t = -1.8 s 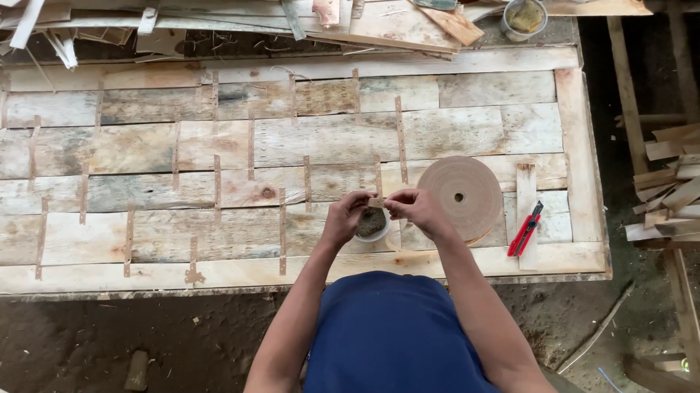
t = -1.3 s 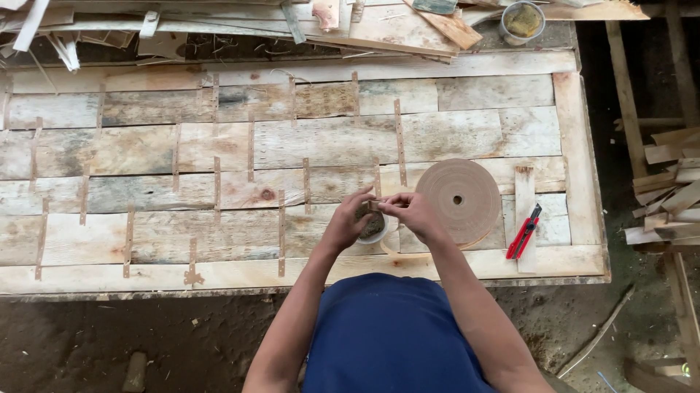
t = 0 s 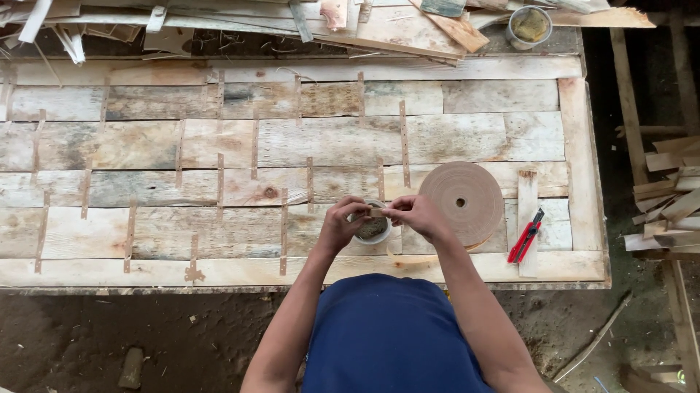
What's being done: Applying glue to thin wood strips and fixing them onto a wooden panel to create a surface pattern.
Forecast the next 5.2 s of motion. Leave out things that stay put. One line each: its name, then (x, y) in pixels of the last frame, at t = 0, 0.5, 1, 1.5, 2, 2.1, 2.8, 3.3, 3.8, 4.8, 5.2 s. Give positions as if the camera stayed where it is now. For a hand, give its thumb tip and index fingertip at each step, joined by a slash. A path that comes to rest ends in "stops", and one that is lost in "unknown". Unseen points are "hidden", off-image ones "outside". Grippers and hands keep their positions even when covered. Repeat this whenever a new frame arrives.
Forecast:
thin perforated brown tape strip: (377, 212) (374, 210) (377, 205) (374, 209) (368, 208) (367, 208) (361, 204) (363, 207) (366, 207) stops
left hand: (371, 216)/(371, 208) (366, 214)/(369, 204) (370, 211)/(375, 205) (365, 212)/(370, 203) (360, 216)/(363, 210) (358, 214)/(360, 207) (357, 212)/(358, 207) (353, 212)/(354, 203) (360, 213)/(361, 203) (362, 212)/(359, 205) (355, 216)/(360, 202)
right hand: (385, 213)/(387, 211) (378, 208)/(383, 211) (381, 208)/(384, 207) (378, 209)/(383, 209) (372, 212)/(373, 210) (370, 211)/(372, 208) (362, 210)/(365, 207) (366, 207)/(372, 208) (369, 206)/(375, 207) (376, 202)/(383, 204) (389, 197)/(394, 201)

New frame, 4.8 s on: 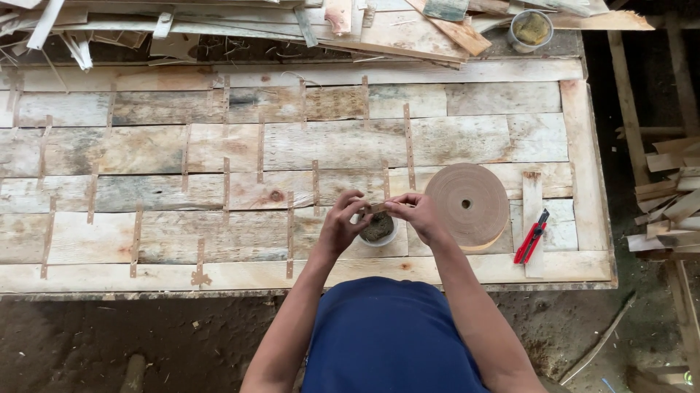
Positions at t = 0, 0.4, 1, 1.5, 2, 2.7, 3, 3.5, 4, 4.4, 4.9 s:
thin perforated brown tape strip: (377, 207) (378, 206) (383, 201) (392, 199) (373, 205) (378, 203) (374, 209) (375, 208) (378, 204) (390, 190) (422, 175)
small curled tape scrap: hidden hidden hidden (354, 205) (363, 207) (367, 210) (368, 210) (365, 207) (364, 203) (338, 197) (328, 208)
left hand: (371, 214)/(368, 206) (363, 218)/(368, 204) (357, 214)/(356, 201) (361, 210)/(360, 199) (366, 212)/(368, 202) (367, 216)/(371, 206) (367, 217)/(371, 206) (370, 213)/(372, 202) (367, 205)/(370, 203) (343, 194)/(343, 189) (330, 220)/(332, 214)
right hand: (384, 204)/(391, 205) (397, 198)/(402, 202) (417, 190)/(422, 191) (421, 190)/(429, 185) (372, 207)/(371, 202) (379, 212)/(378, 210) (379, 211)/(379, 209) (381, 210)/(382, 209) (385, 207)/(386, 205) (393, 197)/(394, 195) (418, 181)/(422, 173)

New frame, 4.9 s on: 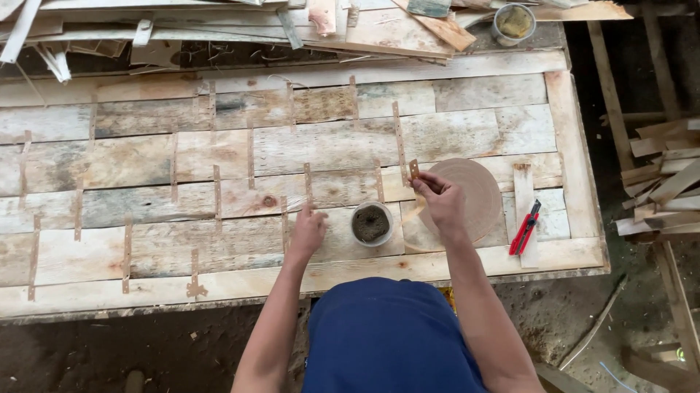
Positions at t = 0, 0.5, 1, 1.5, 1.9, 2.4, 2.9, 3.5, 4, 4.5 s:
large brown paper tape roll: (459, 199) (459, 199) (459, 199) (459, 199) (461, 199) (468, 185) (482, 172) stops
thin perforated brown tape strip: (415, 175) (422, 192) (438, 205) (416, 203) (397, 190) (380, 193) (398, 192) (432, 208) (427, 221) (403, 223)
left hand: (324, 223)/(326, 217) (423, 214)/(418, 208) (428, 222)/(432, 226) (420, 207)/(425, 208) (403, 205)/(411, 205) (383, 205)/(395, 208) (401, 205)/(404, 205) (427, 224)/(433, 225) (425, 232)/(427, 231) (408, 243)/(411, 245)
right hand: (411, 181)/(414, 173) (420, 188)/(423, 182) (451, 190)/(450, 186) (473, 206)/(471, 199) (441, 233)/(465, 200) (438, 220)/(468, 187) (446, 199)/(458, 174) (437, 197)/(431, 199) (428, 210)/(427, 206) (408, 222)/(408, 228)

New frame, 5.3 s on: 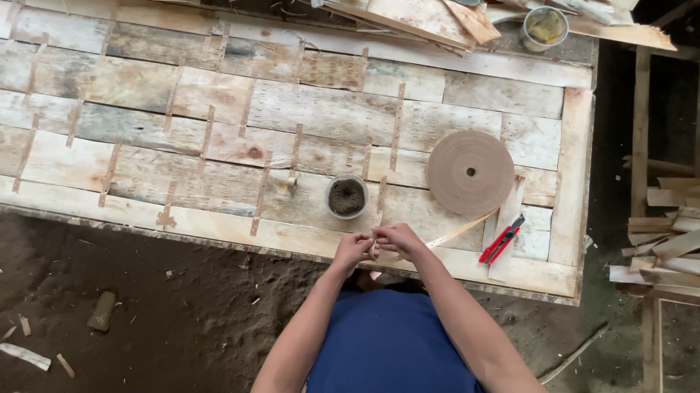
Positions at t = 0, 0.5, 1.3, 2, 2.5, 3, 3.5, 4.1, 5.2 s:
thin perforated brown tape strip: (378, 213) (378, 208) (381, 205) (390, 200) (397, 192) (431, 170) (386, 170) (314, 156) (327, 185)
left hand: (376, 239)/(375, 238) (381, 242)/(380, 239) (382, 241)/(382, 241) (390, 222)/(391, 221) (399, 177)/(398, 172) (436, 162)/(436, 162) (383, 170)/(381, 167) (307, 166)/(305, 164) (343, 224)/(343, 191)
right hand: (370, 231)/(372, 234) (370, 234)/(373, 236) (376, 237)/(379, 233) (385, 215)/(391, 214) (486, 180)/(490, 178) (439, 173)/(447, 171) (385, 178)/(388, 176) (334, 170)/(337, 169) (348, 195)/(350, 201)

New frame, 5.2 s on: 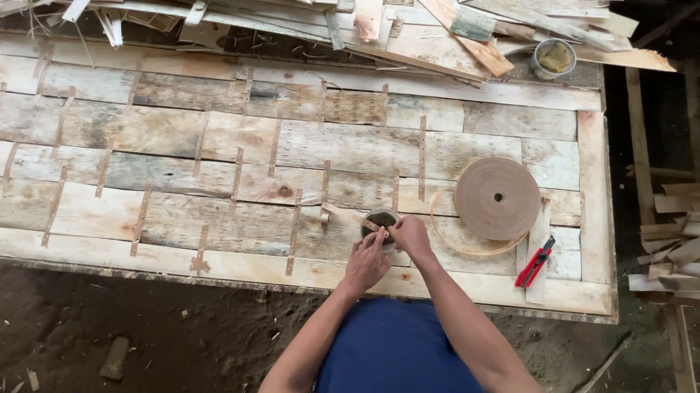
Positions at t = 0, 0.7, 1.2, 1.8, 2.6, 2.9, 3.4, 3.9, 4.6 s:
thin perforated brown tape strip: (366, 223) (364, 221) (362, 219) (370, 222) (398, 237) (410, 239) (461, 221) (454, 244) (454, 232)
left hand: (383, 260)/(383, 228) (386, 263)/(387, 229) (385, 265)/(385, 227) (386, 261)/(385, 228) (387, 258)/(383, 227) (388, 258)/(382, 228) (383, 248)/(382, 251) (426, 233)/(430, 225) (450, 235)/(447, 219)
right hand: (388, 232)/(391, 237) (393, 233)/(388, 244) (392, 234)/(388, 242) (400, 242)/(399, 244) (423, 245)/(423, 249) (438, 245)/(438, 248) (476, 222)/(476, 225) (465, 241)/(469, 243) (464, 231)/(464, 229)

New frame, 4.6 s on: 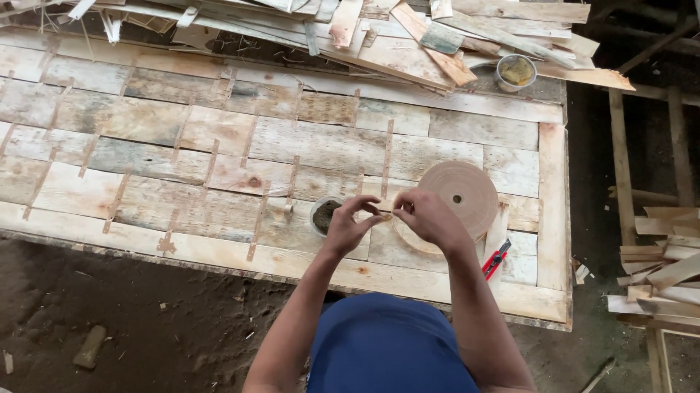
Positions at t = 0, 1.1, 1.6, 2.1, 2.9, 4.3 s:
thin perforated brown tape strip: (386, 215) (382, 200) (382, 196) (387, 197) (388, 205) (373, 236)
left hand: (384, 219)/(381, 203) (383, 201)/(370, 190) (383, 198)/(370, 187) (377, 203)/(367, 191) (378, 219)/(378, 209) (367, 275)/(352, 267)
right hand: (394, 213)/(395, 213) (384, 201)/(386, 189) (384, 198)/(386, 185) (392, 197)/(393, 184) (404, 192)/(404, 179) (380, 199)/(381, 188)

